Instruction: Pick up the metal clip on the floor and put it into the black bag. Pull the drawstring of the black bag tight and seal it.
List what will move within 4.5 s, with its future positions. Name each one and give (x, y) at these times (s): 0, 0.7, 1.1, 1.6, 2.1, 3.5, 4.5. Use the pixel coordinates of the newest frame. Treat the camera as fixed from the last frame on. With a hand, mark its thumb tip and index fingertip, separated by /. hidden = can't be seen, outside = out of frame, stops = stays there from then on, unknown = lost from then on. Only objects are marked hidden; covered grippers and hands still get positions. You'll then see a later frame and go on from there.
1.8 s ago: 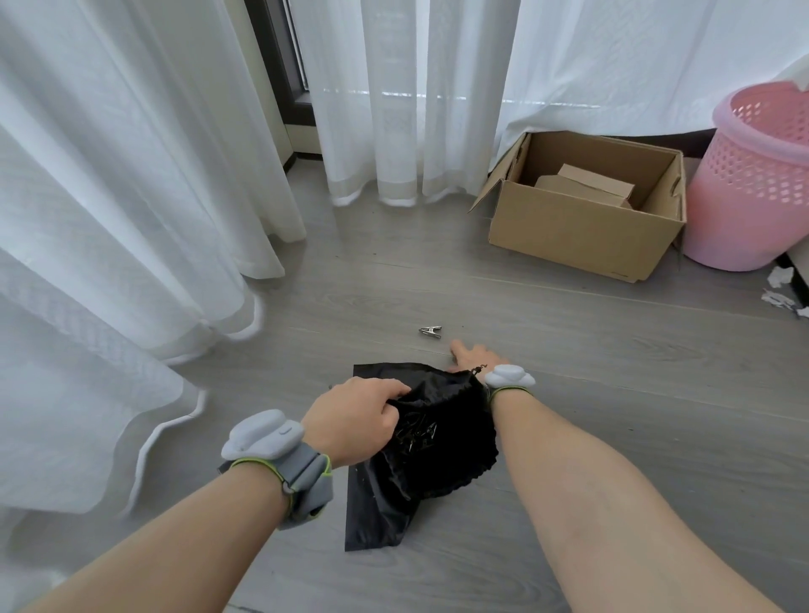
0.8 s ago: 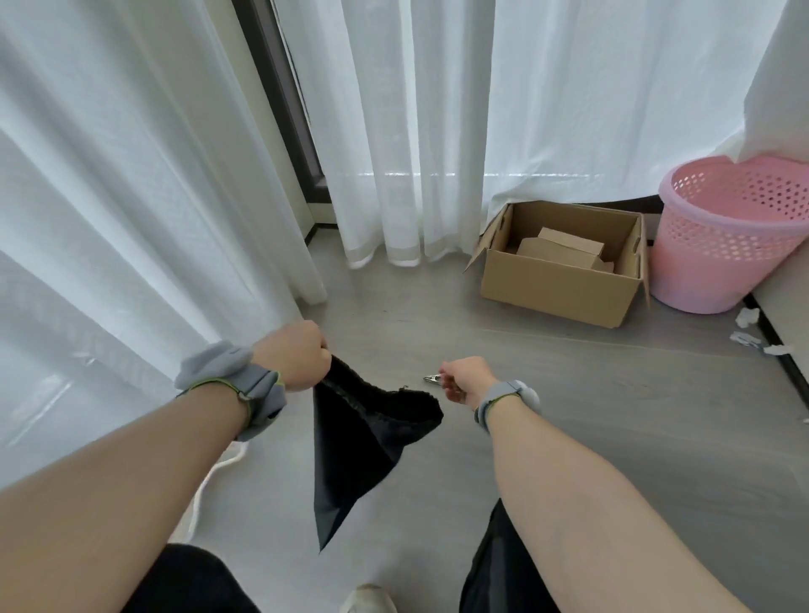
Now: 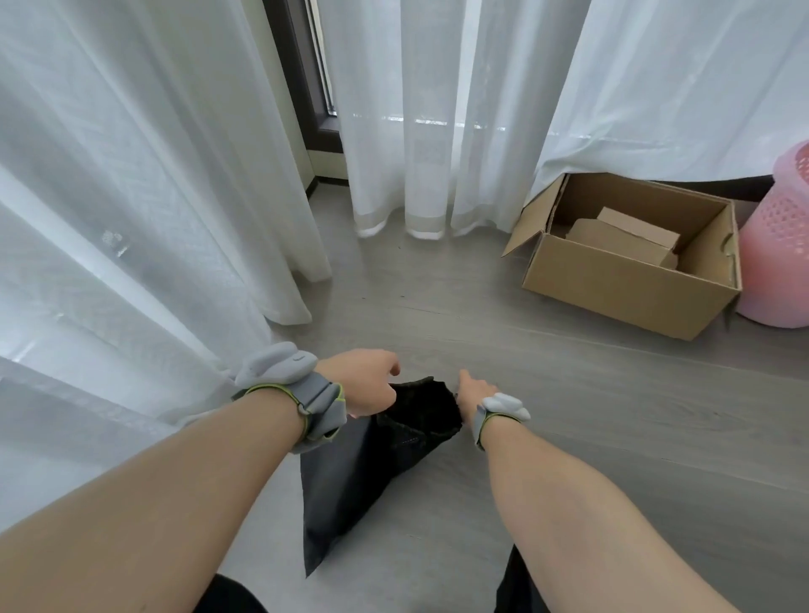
black drawstring bag: (363, 458) (377, 472) (376, 481) (418, 475) (465, 463) (613, 462) (613, 517)
silver metal clip: (484, 389) (501, 379) (466, 422) (487, 437) hidden hidden hidden
silver metal clip: hidden (512, 392) (472, 426) (484, 446) hidden hidden hidden
left hand: (381, 384)/(399, 366) (390, 388)/(409, 373) (428, 389)/(439, 361) (462, 394)/(484, 365) (516, 383)/(543, 356) (585, 348)/(581, 358) (727, 452)/(742, 409)
right hand: (465, 402)/(464, 391) (494, 365)/(488, 373) (448, 400)/(436, 412) (460, 408)/(462, 412) (516, 418)/(499, 410) (731, 402)/(720, 398) (756, 453)/(749, 458)

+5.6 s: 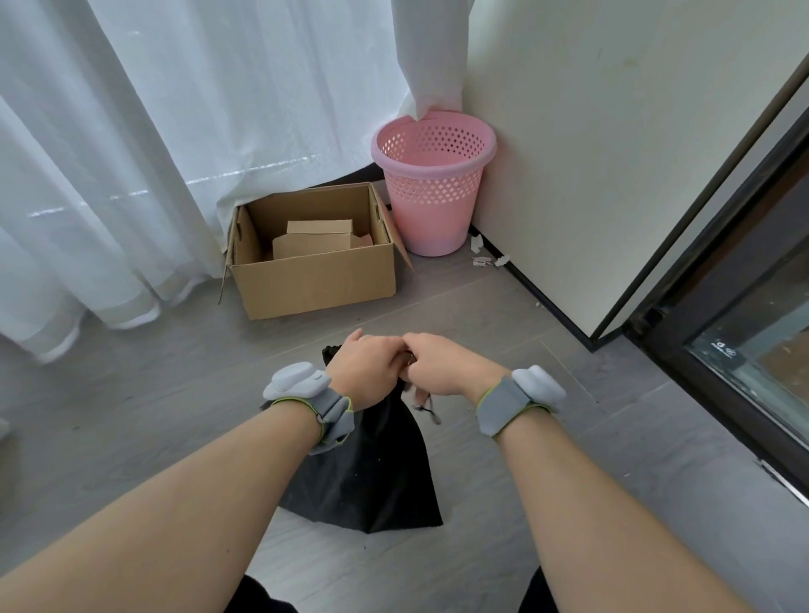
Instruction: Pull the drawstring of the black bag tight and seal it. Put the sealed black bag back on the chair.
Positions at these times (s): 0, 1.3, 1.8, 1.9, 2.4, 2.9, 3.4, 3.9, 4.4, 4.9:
black drawstring bag: (369, 461) (383, 446) (382, 446) (383, 443) (391, 436) (391, 433) (396, 422) (401, 415) (413, 354) (368, 331)
left hand: (400, 350)/(404, 359) (408, 346)/(407, 355) (403, 347)/(401, 357) (403, 346)/(401, 357) (414, 349)/(411, 360) (406, 348)/(399, 360) (409, 357)/(390, 341) (407, 357)/(404, 353) (414, 335)/(409, 328) (404, 359)/(328, 306)
right hand: (413, 369)/(400, 370) (410, 347)/(412, 360) (409, 354)/(410, 370) (411, 347)/(415, 365) (445, 336)/(448, 356) (413, 343)/(408, 350) (424, 347)/(432, 359) (407, 342)/(415, 355) (430, 274)/(433, 282) (393, 306)/(402, 334)

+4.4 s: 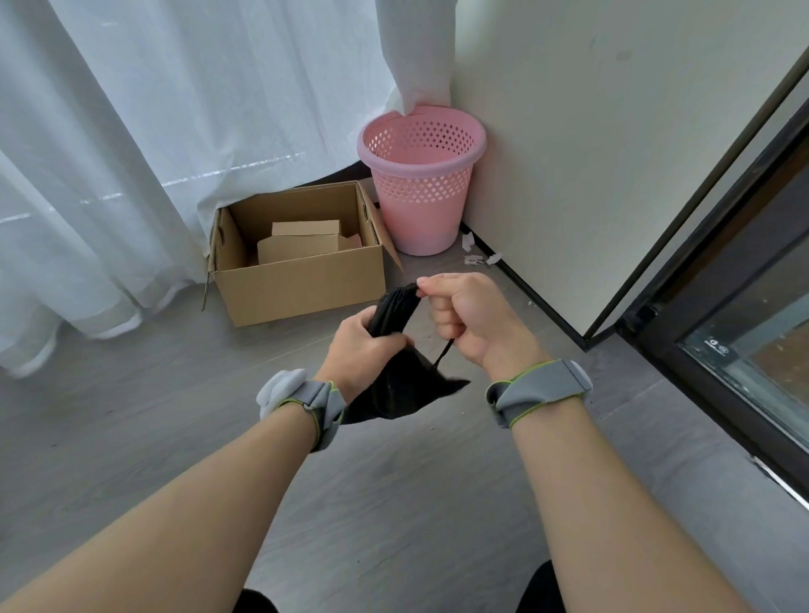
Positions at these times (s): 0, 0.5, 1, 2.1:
black drawstring bag: (402, 367) (354, 346) hidden hidden
left hand: (403, 346)/(398, 338) (393, 375)/(312, 318) unknown
right hand: (419, 282)/(422, 292) (380, 320)/(390, 348) unknown

